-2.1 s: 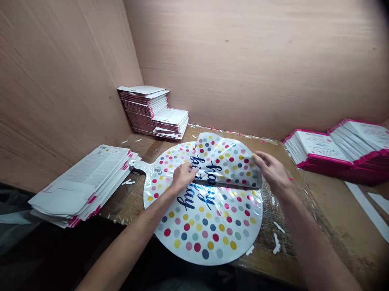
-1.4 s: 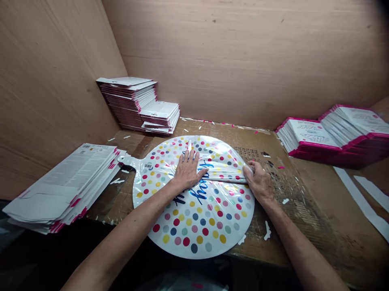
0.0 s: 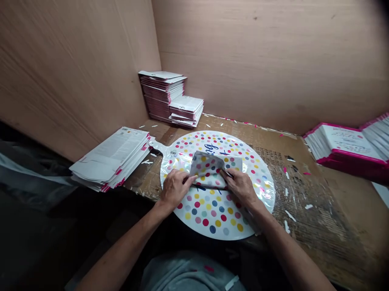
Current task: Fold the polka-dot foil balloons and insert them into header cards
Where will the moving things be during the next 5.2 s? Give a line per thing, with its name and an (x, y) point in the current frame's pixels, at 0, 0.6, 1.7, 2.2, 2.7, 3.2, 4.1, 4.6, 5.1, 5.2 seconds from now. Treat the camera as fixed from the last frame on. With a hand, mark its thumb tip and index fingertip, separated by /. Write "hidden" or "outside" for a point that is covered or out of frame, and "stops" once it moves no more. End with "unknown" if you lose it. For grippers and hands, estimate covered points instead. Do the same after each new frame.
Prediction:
polka-dot foil birthday balloon: (213, 170) (211, 166) (208, 165) (202, 155) (201, 154) (200, 161) (216, 197) (229, 204) (237, 210) (240, 211)
white and pink header card: (112, 153) (112, 153) (112, 153) (112, 153) (112, 153) (112, 153) (115, 151) (116, 149) (195, 172) (195, 172)
left hand: (193, 177)/(189, 183) (195, 170)/(200, 159) (199, 178)/(206, 167) (195, 150)/(186, 138) (194, 149)/(186, 139) (196, 150)/(191, 142) (129, 155)/(122, 159) (160, 142)/(151, 143) (214, 163)/(202, 163) (210, 172)/(200, 171)
right hand: (224, 174)/(224, 181) (212, 171)/(214, 166) (209, 188)/(196, 181) (212, 148)/(213, 155) (212, 147)/(215, 151) (202, 152)/(203, 151) (214, 180)/(218, 185) (227, 183)/(232, 190) (238, 189)/(234, 192) (237, 190)/(237, 195)

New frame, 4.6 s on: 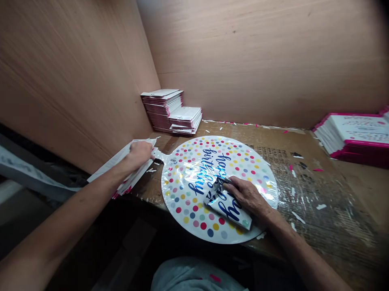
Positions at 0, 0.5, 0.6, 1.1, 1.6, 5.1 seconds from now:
polka-dot foil birthday balloon: (229, 205) (237, 211) (239, 212) (207, 210) (213, 206) hidden
white and pink header card: (125, 159) (194, 176) (194, 175) (190, 170) (192, 170) (221, 183)
left hand: (162, 151)/(154, 152) (213, 166)/(202, 167) (209, 175)/(200, 175) (190, 181)/(190, 185) (194, 183)/(195, 177) (215, 174)/(215, 183)
right hand: (225, 184)/(231, 191) (236, 190)/(234, 193) (235, 191)/(236, 196) (205, 190)/(206, 191) (209, 190)/(210, 187) (225, 203)/(217, 200)

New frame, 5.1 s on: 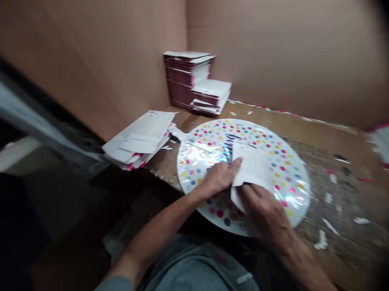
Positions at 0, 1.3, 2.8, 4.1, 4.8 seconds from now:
white and pink header card: (250, 174) (261, 200) (254, 160) (211, 84) (211, 84)
left hand: (243, 162)/(241, 172) (272, 203)/(278, 187) (252, 173)/(243, 170) (195, 111)/(194, 109) (163, 134)/(163, 131)
right hand: (248, 195)/(238, 190) (269, 233)/(280, 239) (250, 181)/(250, 188) (219, 185)/(225, 199) (184, 143)/(185, 142)

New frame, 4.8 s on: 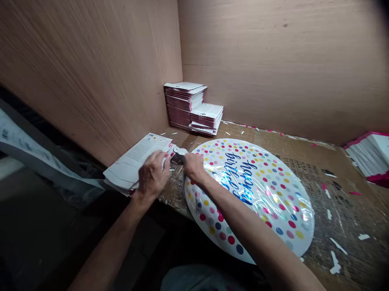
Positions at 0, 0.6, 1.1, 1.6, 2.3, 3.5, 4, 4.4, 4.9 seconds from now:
polka-dot foil birthday balloon: (243, 190) (245, 192) (246, 184) (261, 192) (281, 204) (259, 169) (259, 169) (262, 177) (262, 190)
left hand: (168, 158)/(167, 155) (188, 163)/(187, 162) (236, 219)/(224, 218) (254, 223)/(240, 225) (271, 194)/(241, 205) (235, 163)/(234, 150) (242, 171)/(235, 159) (243, 167)/(233, 154) (240, 159)/(238, 151)
right hand: (186, 164)/(187, 163) (203, 162)/(200, 166) (259, 186)/(259, 195) (252, 192)/(253, 180) (294, 248)/(308, 228) (295, 180)/(300, 191) (283, 191)/(280, 178) (297, 205)/(289, 207) (316, 228)/(315, 234)

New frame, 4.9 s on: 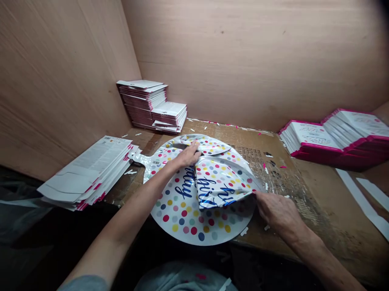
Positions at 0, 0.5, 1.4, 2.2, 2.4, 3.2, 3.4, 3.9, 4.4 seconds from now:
polka-dot foil birthday balloon: (220, 178) (213, 173) (189, 171) (191, 164) (190, 167) (187, 172) (190, 187) (211, 208) (224, 207)
white and pink header card: (89, 167) (89, 167) (89, 167) (89, 167) (89, 167) (89, 167) (89, 167) (90, 169) (159, 168)
left hand: (199, 154)/(199, 146) (205, 201)/(213, 190) (173, 183)/(177, 165) (173, 179)/(181, 177) (179, 164)/(176, 161) (182, 163)/(174, 155) (186, 165)/(184, 161) (105, 172)/(100, 178) (174, 164)/(166, 164)
right hand: (257, 200)/(256, 205) (212, 221)/(211, 202) (199, 170)/(208, 177) (206, 173)/(202, 175) (202, 162)/(206, 170) (188, 163)/(192, 162) (187, 174)/(187, 169) (204, 188)/(211, 193) (220, 190)/(220, 192)

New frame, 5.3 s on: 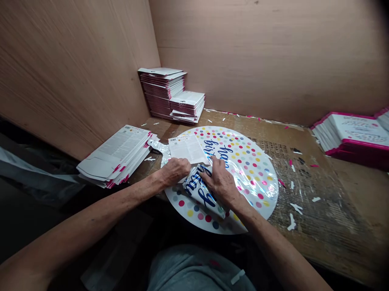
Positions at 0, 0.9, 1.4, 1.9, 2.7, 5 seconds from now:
polka-dot foil birthday balloon: (204, 192) (209, 176) (219, 185) hidden hidden hidden
white and pink header card: (187, 154) (197, 143) (203, 145) (214, 160) (246, 199) (201, 152)
left hand: (184, 167)/(185, 171) (202, 162)/(191, 156) (187, 149)/(218, 151) (201, 156)/(225, 162) (239, 195)/(243, 185) (187, 158)/(186, 166)
right hand: (203, 173)/(209, 160) (218, 164)/(221, 158) (225, 198)/(216, 181) (211, 198)/(205, 184) (246, 217)/(242, 214) (207, 180)/(208, 189)

